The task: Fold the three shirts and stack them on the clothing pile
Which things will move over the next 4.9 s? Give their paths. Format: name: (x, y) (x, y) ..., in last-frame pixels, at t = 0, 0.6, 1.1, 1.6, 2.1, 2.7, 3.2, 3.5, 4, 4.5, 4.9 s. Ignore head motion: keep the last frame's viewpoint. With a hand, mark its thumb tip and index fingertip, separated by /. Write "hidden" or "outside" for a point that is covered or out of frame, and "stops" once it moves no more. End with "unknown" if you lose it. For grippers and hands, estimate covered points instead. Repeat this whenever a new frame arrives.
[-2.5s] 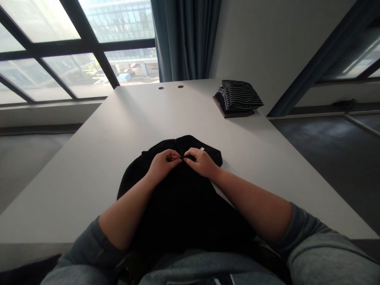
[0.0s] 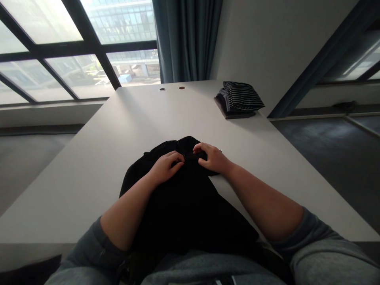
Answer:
right hand: (200, 159)/(193, 153) (195, 158)/(191, 159) (194, 159)/(191, 159) (195, 162)/(192, 161) (194, 165)/(189, 163) (191, 163)/(187, 163) (191, 163)/(187, 161) (191, 162)/(187, 162) (188, 162)/(186, 160) stops

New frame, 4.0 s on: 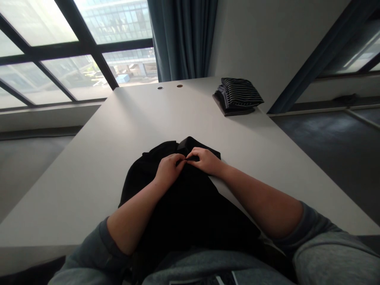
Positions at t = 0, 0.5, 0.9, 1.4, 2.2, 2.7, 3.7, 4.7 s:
left hand: (184, 161)/(186, 161) (186, 161)/(185, 163) (188, 161)/(184, 162) (188, 161)/(185, 162) (187, 164)/(184, 161) (185, 162)/(182, 160) (181, 156)/(185, 148) (194, 153)/(191, 156)
right hand: (188, 162)/(186, 160) (189, 163)/(187, 162) (188, 163)/(187, 161) (189, 160)/(188, 159) (188, 160)/(189, 158) (198, 154)/(194, 153) (195, 152)/(194, 151) (196, 154)/(190, 152)

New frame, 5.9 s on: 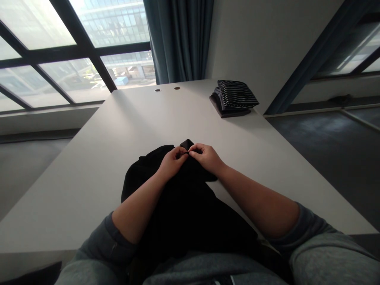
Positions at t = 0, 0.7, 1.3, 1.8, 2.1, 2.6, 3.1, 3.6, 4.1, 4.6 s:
left hand: (187, 155)/(187, 155) (188, 155)/(185, 153) (185, 159)/(184, 158) (185, 159)/(186, 157) (187, 155)/(183, 155) (186, 152)/(181, 151) (187, 152)/(180, 152) (185, 152)/(180, 151) (185, 153)/(182, 151) (185, 154)/(183, 155)

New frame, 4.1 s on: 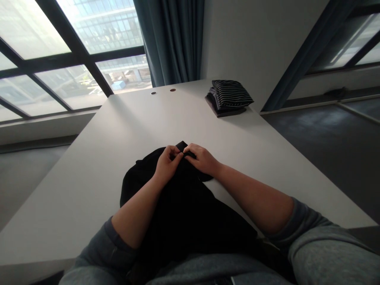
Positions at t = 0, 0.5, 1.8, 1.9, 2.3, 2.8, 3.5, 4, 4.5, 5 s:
black polo shirt: (182, 208) (183, 208) (183, 208) (183, 208) (183, 208) (182, 209) (177, 199) (176, 177) (171, 178) (175, 174)
left hand: (181, 154)/(178, 153) (182, 155)/(180, 157) (183, 156)/(180, 157) (184, 157)/(181, 156) (185, 161)/(184, 157) (177, 157)/(187, 152) (176, 136)/(176, 132) (152, 115)/(152, 108) (142, 144)/(141, 139) (130, 138)/(129, 137)
right hand: (186, 157)/(183, 155) (187, 159)/(183, 156) (187, 156)/(183, 155) (187, 156)/(184, 155) (186, 156)/(186, 150) (200, 158)/(196, 156) (205, 139)/(208, 136) (190, 107)/(188, 98) (190, 131)/(189, 132) (201, 127)/(198, 124)

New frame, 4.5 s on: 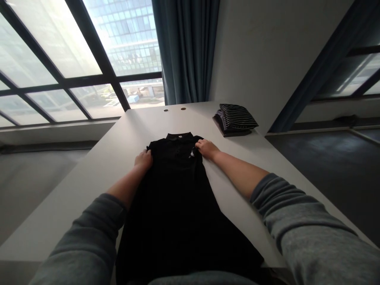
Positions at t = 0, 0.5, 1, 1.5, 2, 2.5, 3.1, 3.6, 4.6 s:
black polo shirt: (176, 192) (181, 188) (182, 188) (191, 183) (190, 176) (182, 178) (182, 191) (181, 194) (179, 184)
left hand: (153, 156)/(152, 152) (143, 150)/(142, 149) (160, 153)/(157, 148) (178, 142)/(173, 137) (176, 141)/(173, 136) (142, 231)/(147, 216) (121, 255)/(123, 250) (117, 260)/(119, 257) (136, 163)/(134, 160)
right hand: (198, 148)/(196, 148) (208, 145)/(205, 142) (199, 154)/(199, 149) (196, 144)/(198, 137) (196, 140)/(198, 134) (233, 216)/(227, 211) (249, 240)/(244, 240) (258, 262)/(254, 263) (216, 197)/(209, 184)

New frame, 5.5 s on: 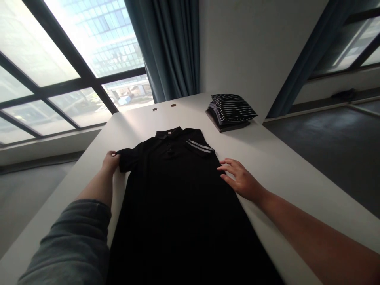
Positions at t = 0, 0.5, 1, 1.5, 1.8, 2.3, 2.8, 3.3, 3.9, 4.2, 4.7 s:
black polo shirt: (178, 190) (179, 192) (179, 192) (177, 193) (177, 193) (177, 193) (177, 193) (174, 200) (178, 203) (184, 203) (183, 199)
left hand: (122, 154)/(118, 152) (150, 149)/(149, 147) (152, 162)/(148, 155) (150, 166)/(147, 160) (134, 200)/(133, 186) (123, 230)/(126, 210) (109, 265)/(110, 249) (106, 275)/(106, 272) outside outside outside
right hand: (222, 175)/(217, 171) (220, 179)/(215, 175) (219, 181)/(214, 177) (218, 185)/(210, 178) (219, 185)/(210, 178) (217, 194)/(209, 180) (211, 194)/(206, 187) (139, 165)/(133, 165) (144, 160)/(142, 162) (144, 153)/(144, 153) (143, 145)/(144, 146)

